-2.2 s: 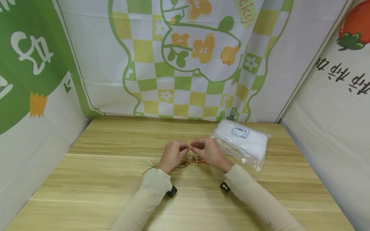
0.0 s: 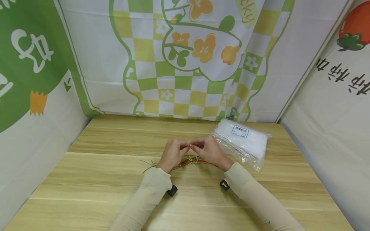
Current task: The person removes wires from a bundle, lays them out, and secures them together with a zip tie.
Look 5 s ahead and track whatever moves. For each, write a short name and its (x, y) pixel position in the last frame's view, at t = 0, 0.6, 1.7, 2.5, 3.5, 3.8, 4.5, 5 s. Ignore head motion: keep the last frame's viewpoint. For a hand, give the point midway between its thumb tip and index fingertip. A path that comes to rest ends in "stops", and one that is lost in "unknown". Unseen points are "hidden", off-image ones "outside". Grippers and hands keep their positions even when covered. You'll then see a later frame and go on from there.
bundle of colored wires: (191, 160) (191, 160) (191, 160) (191, 160) (190, 161) (190, 162) (191, 155) (194, 152)
white zip tie: (194, 155) (194, 155) (191, 154) (190, 155) (191, 146) stops
left hand: (186, 147) (186, 146) (186, 149) (185, 153) (184, 160) (185, 163) (183, 159) (185, 155)
right hand: (185, 145) (184, 145) (186, 143) (184, 148) (186, 130) (187, 130) (194, 155) (195, 155)

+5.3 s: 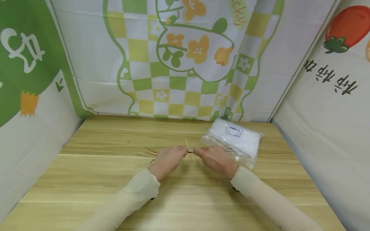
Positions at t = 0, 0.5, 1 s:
left hand: (180, 156) (166, 159) (152, 164)
right hand: (194, 153) (200, 156) (207, 159)

